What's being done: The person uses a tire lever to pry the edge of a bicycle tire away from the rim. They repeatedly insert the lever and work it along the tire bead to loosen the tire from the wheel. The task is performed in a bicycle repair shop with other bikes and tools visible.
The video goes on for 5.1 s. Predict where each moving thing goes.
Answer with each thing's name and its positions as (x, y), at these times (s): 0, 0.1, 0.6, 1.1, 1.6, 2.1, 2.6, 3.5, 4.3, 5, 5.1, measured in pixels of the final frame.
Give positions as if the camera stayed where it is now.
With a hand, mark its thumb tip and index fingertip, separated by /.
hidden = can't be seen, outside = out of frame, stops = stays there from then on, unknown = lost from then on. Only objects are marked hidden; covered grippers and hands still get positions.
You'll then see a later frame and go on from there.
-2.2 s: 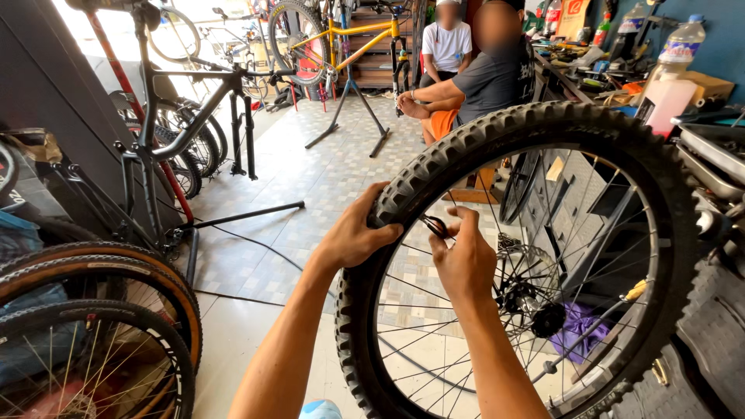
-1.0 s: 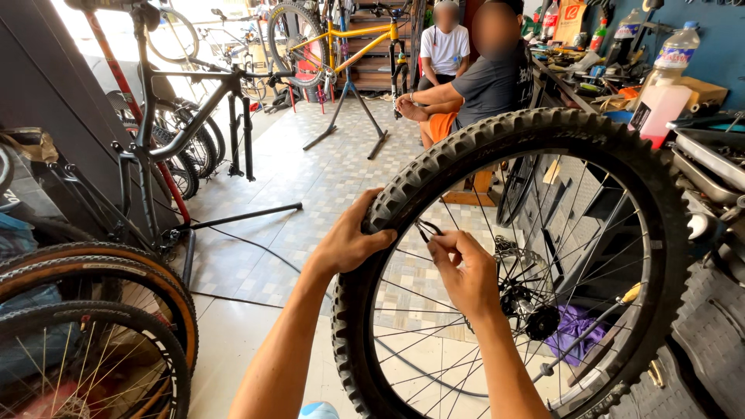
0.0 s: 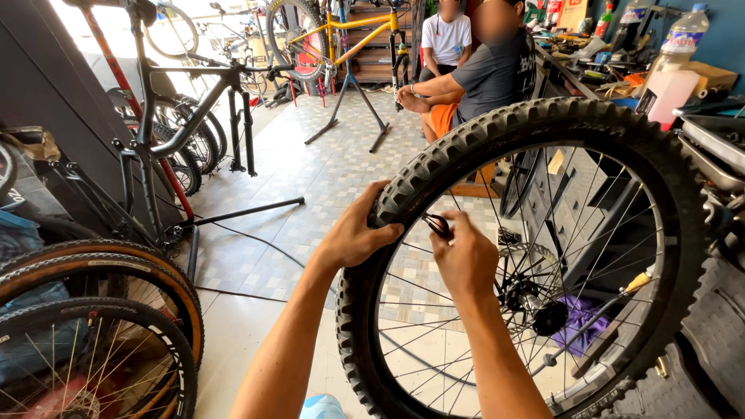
right hand: (433, 231)/(445, 218) (432, 231)/(444, 221) (425, 234)/(448, 230) (419, 238)/(438, 221) (430, 233)/(436, 229) (425, 231)/(442, 226) (431, 226)/(443, 221) (429, 221)/(440, 220) (430, 220)/(432, 213) (424, 229)/(429, 225) (420, 231)/(435, 219)

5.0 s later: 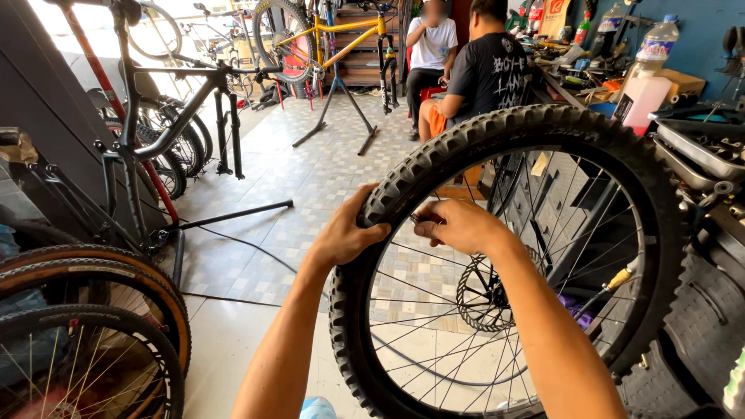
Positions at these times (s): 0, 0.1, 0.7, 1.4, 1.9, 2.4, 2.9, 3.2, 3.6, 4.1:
small black loop-handled tool (spoke wrench / lever): (420, 218) (425, 220) (429, 218) (421, 219) (424, 219) (435, 215) (436, 222) (500, 192) (479, 183) (476, 181)
left hand: (386, 230)/(382, 188) (390, 228)/(385, 183) (407, 219)/(380, 190) (399, 219)/(372, 187) (400, 219)/(376, 187) (409, 219)/(382, 184) (403, 220)/(377, 186) stops
right hand: (414, 230)/(419, 225) (411, 232)/(425, 219) (417, 220)/(433, 212) (410, 220)/(427, 209) (417, 227)/(432, 224) (433, 226)/(447, 221) (434, 235)/(448, 228) (490, 200)/(502, 201) (472, 191)/(480, 193) (475, 191)/(484, 193)

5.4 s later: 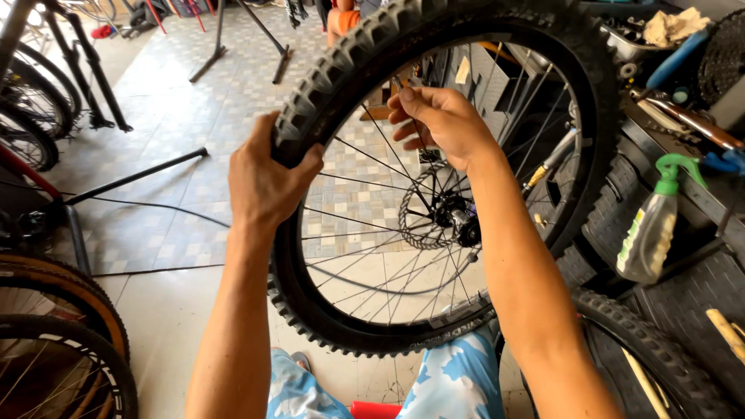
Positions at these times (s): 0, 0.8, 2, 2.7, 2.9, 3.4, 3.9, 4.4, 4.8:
black mountain bike wheel with knobby tire and disc rotor: (442, 175) (453, 212) (455, 213) (456, 209) (455, 209) (450, 212) (450, 214) (449, 214) (452, 207)
small black loop-handled tool (spoke wrench / lever): (404, 90) (403, 115) (409, 127) (423, 121) (443, 130) (489, 148) (488, 150) (499, 156) (371, 214)
left hand: (316, 153)/(281, 118) (326, 178)/(297, 143) (327, 176)/(295, 139) (331, 173)/(302, 139) (332, 175)/(300, 139) (333, 174)/(301, 140) (333, 174)/(301, 139) (328, 176)/(296, 143) (333, 169)/(302, 138)
right hand: (406, 93)/(395, 110) (398, 120)/(411, 127) (392, 125)/(415, 129) (421, 125)/(435, 126) (463, 120)/(474, 139) (473, 145)/(496, 161) (475, 144)/(493, 159) (480, 142)/(501, 156) (370, 217)/(371, 213)

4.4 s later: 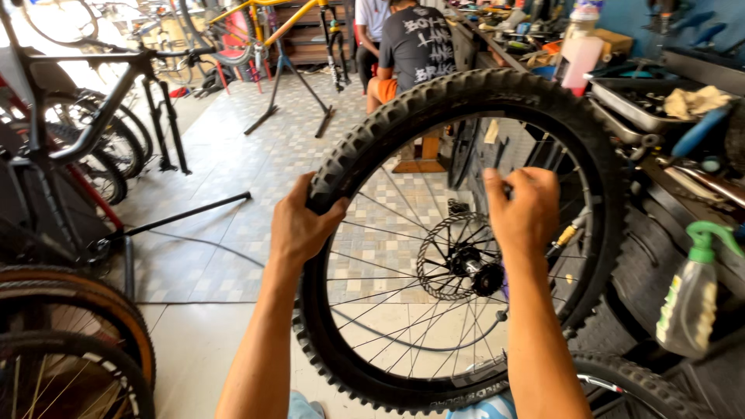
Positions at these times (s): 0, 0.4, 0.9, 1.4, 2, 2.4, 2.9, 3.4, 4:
small black loop-handled tool (spoke wrench / lever): (506, 187) (383, 240) (347, 248) stops
right hand: (488, 174)/(508, 187) (383, 243)/(384, 239) (348, 255)/(349, 243) (347, 252)/(350, 249) (332, 259)/(352, 251) (346, 263)/(358, 260) (345, 260)/(352, 255) (337, 260)/(360, 259) (345, 254)/(358, 251)

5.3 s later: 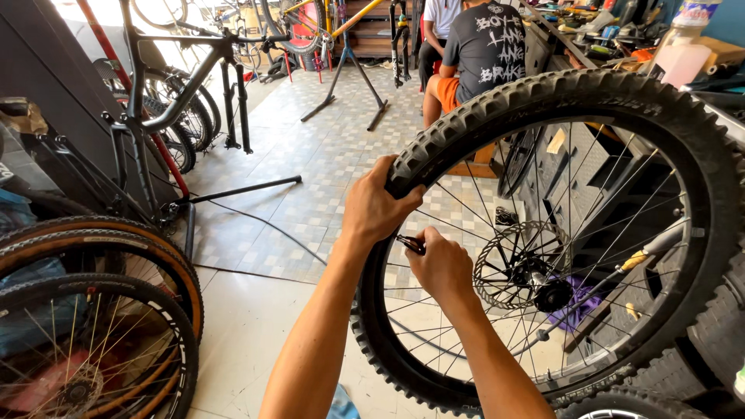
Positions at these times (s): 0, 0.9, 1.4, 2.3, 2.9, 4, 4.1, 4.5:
right hand: (408, 249)/(420, 245) (411, 255)/(413, 249) (396, 263)/(417, 248) (404, 258)/(413, 251) (409, 254)/(410, 249) (406, 253)/(413, 250) (403, 258)/(411, 250) (401, 245)/(406, 251)

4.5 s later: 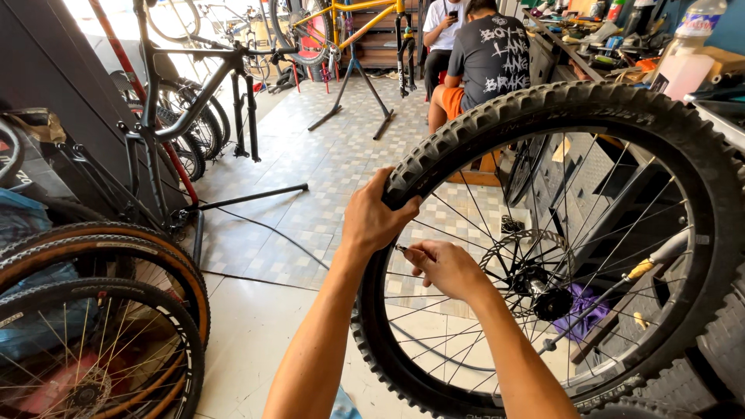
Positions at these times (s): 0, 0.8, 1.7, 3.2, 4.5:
right hand: (405, 253)/(410, 258) (406, 252)/(413, 242) (403, 254)/(413, 242) (401, 252)/(414, 254) (396, 257)/(408, 257)

